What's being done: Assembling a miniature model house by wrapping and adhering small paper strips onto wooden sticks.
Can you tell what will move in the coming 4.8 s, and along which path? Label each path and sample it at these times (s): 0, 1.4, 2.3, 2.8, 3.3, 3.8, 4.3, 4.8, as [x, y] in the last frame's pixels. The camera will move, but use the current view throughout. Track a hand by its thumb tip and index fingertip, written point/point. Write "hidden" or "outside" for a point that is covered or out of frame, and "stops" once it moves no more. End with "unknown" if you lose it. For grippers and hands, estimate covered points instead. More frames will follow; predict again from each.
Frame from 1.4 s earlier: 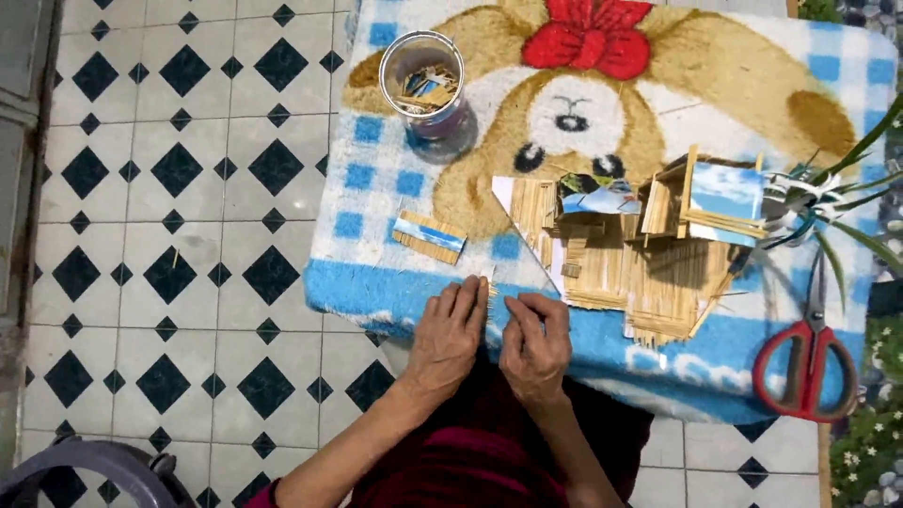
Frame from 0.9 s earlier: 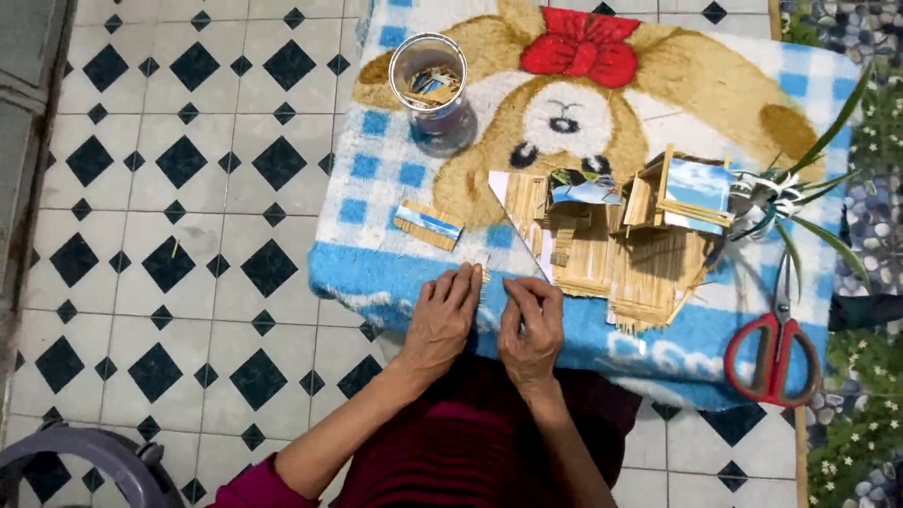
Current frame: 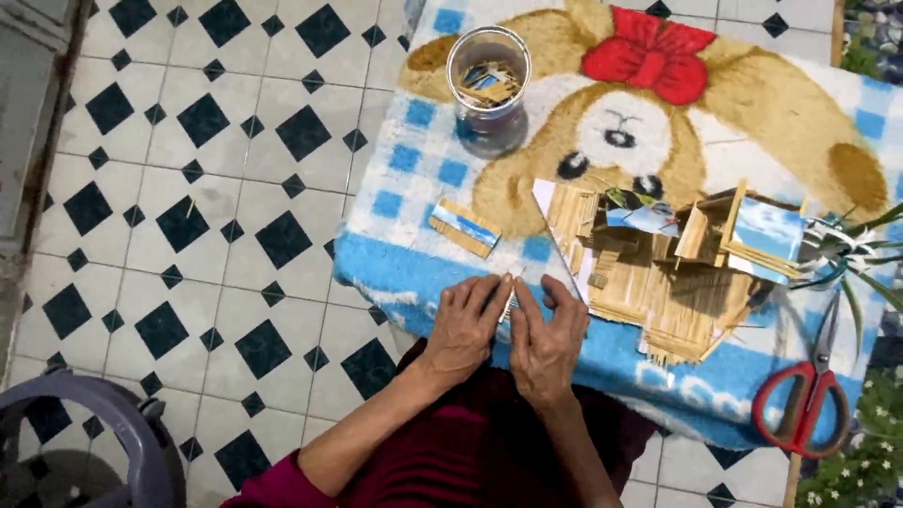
white paper strip with short sticks: [508, 303] [529, 305] stops
thin wooden stick: hidden hidden [570, 315] [565, 314] [565, 317] [575, 321] [586, 325] [578, 319]
left hand: [489, 312]/[513, 278] [476, 311]/[510, 272] [482, 314]/[511, 277] [500, 324]/[534, 300] [542, 322]/[561, 308] [547, 325]/[564, 310] [588, 315]/[589, 311] [576, 306]/[579, 300]
right hand: [518, 309]/[519, 282] [542, 318]/[546, 304] [586, 320]/[579, 326] [582, 320]/[580, 331] [585, 324]/[581, 329] [588, 330]/[584, 334] [591, 338]/[590, 333] [842, 418]/[880, 430]

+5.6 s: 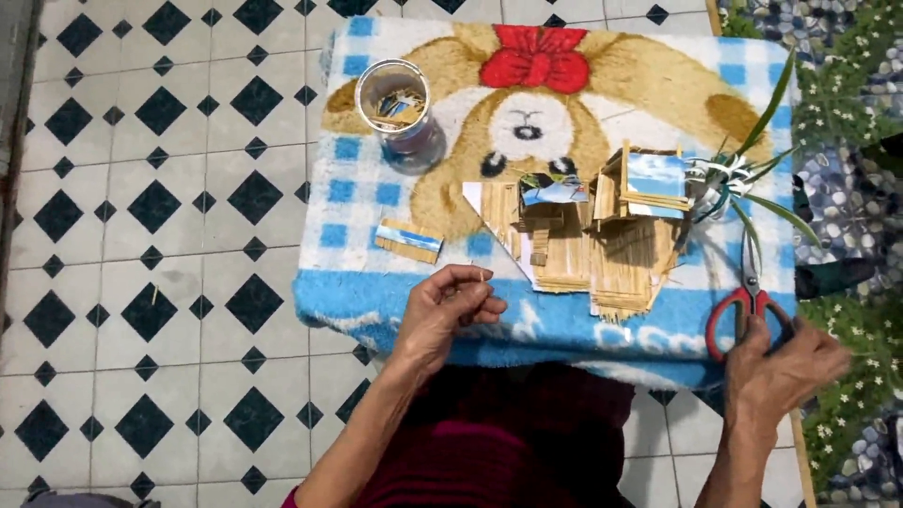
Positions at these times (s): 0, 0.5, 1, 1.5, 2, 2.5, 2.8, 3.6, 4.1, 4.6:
red-handled scissors: [752, 291] [750, 294] [818, 372] [599, 366] [554, 348] [678, 361] [764, 323] [742, 299] stops
thin wooden stick: [484, 278] [482, 286] [480, 293] [478, 300] [458, 298] hidden hidden hidden hidden hidden
left hand: [489, 289]/[490, 278] [431, 292]/[441, 277] [457, 300]/[465, 273] [477, 308]/[478, 304] [453, 300]/[454, 298] [450, 296]/[461, 295] [462, 296]/[472, 294] [516, 323]/[524, 330] [517, 321]/[522, 321] [490, 321]/[493, 312]
right hand: [762, 313]/[796, 323] [727, 313]/[765, 312] [829, 355]/[833, 355] [613, 384]/[594, 372] [538, 388]/[555, 359] [665, 380]/[686, 374] [742, 331]/[776, 339] [540, 324]/[536, 327] [546, 326]/[548, 331] [536, 328]/[539, 330]

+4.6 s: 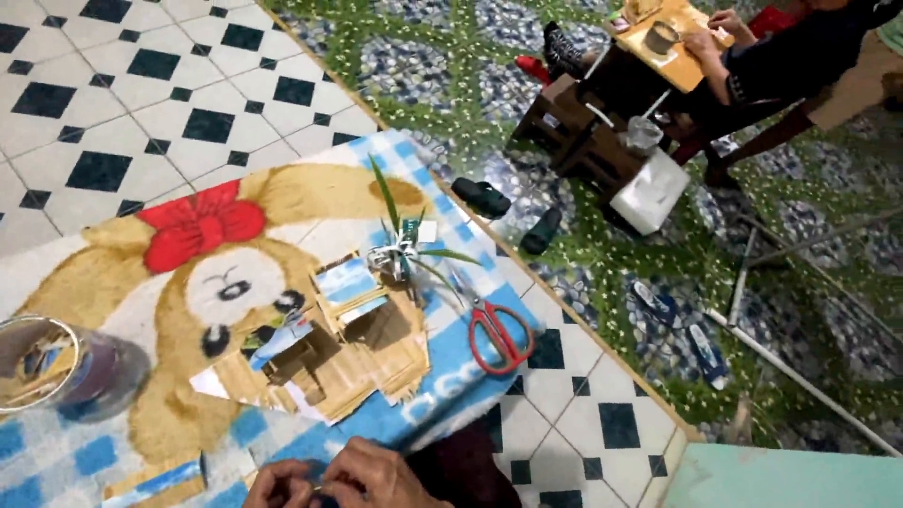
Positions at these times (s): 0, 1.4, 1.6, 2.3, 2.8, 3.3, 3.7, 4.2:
left hand: [310, 484]/[311, 469] outside/[221, 506] outside/[220, 505] outside outside stops
right hand: [327, 482]/[330, 482] [248, 490]/[250, 497] [246, 493]/[250, 496] [260, 481]/[259, 484] [249, 497]/[255, 496] [252, 495]/[255, 498] [247, 499]/[251, 500] [241, 501]/[249, 499]

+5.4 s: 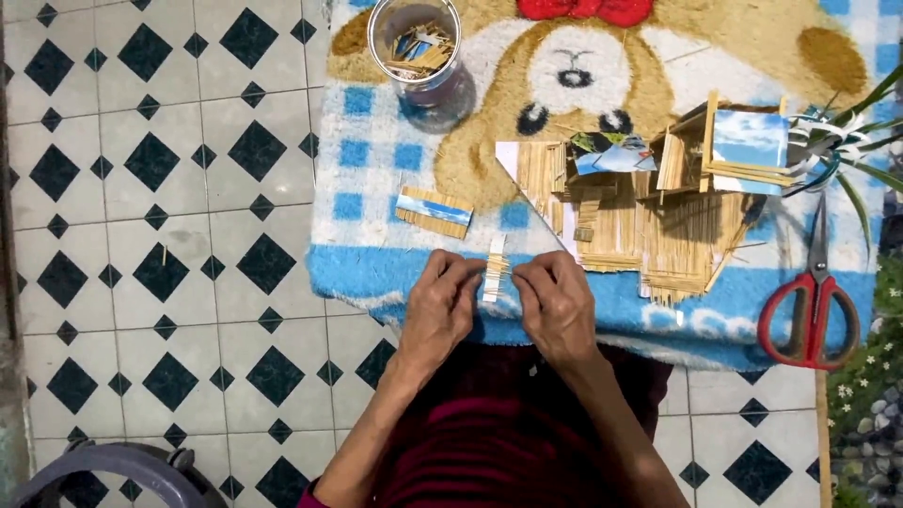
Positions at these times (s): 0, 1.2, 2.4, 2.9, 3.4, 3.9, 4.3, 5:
left hand: [474, 278]/[487, 268] [490, 298]/[497, 256] [513, 308]/[503, 252] [499, 328]/[498, 271] [470, 329]/[493, 295] [496, 302]/[503, 270] [503, 297]/[502, 261] [490, 292]/[500, 262]
right hand: [515, 274]/[513, 275] [525, 273]/[520, 268] [508, 289]/[526, 246] [485, 330]/[503, 270] [482, 334]/[503, 275] [494, 314]/[509, 261] [497, 308]/[507, 255] [500, 303]/[506, 257]

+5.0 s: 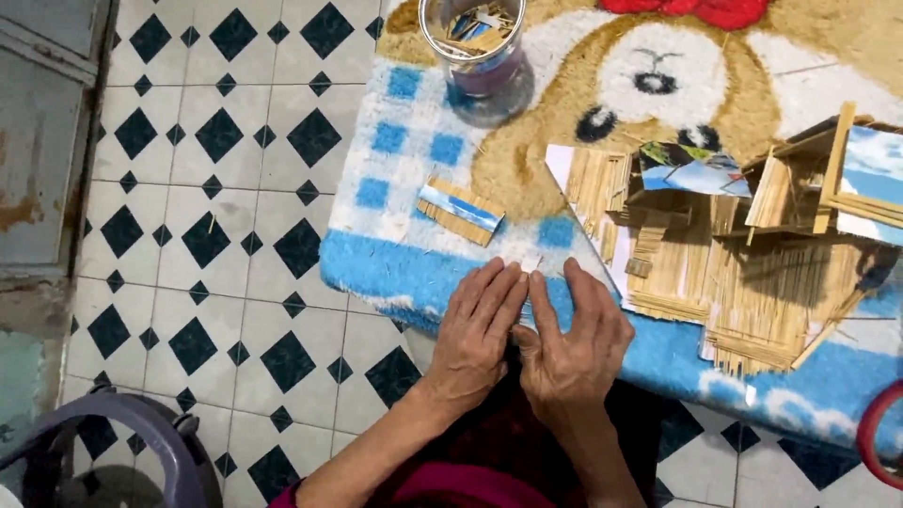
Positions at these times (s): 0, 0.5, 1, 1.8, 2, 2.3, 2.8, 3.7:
white paper strip with short sticks: [523, 298] [523, 298] [523, 298] [523, 298] [523, 298] [523, 298] [523, 294] [511, 357]
left hand: [508, 315]/[525, 280] [499, 326]/[530, 285] [504, 329]/[544, 292] [462, 339]/[497, 302] [459, 351]/[474, 312] [461, 350]/[466, 313] [464, 350]/[473, 323] [505, 360]/[506, 355]
right hand: [516, 330]/[533, 275] [518, 342]/[548, 289] [555, 358]/[581, 302] [558, 346]/[565, 349] [512, 367]/[523, 358] [497, 347]/[507, 347] [497, 343]/[500, 348] [489, 428]/[497, 423]

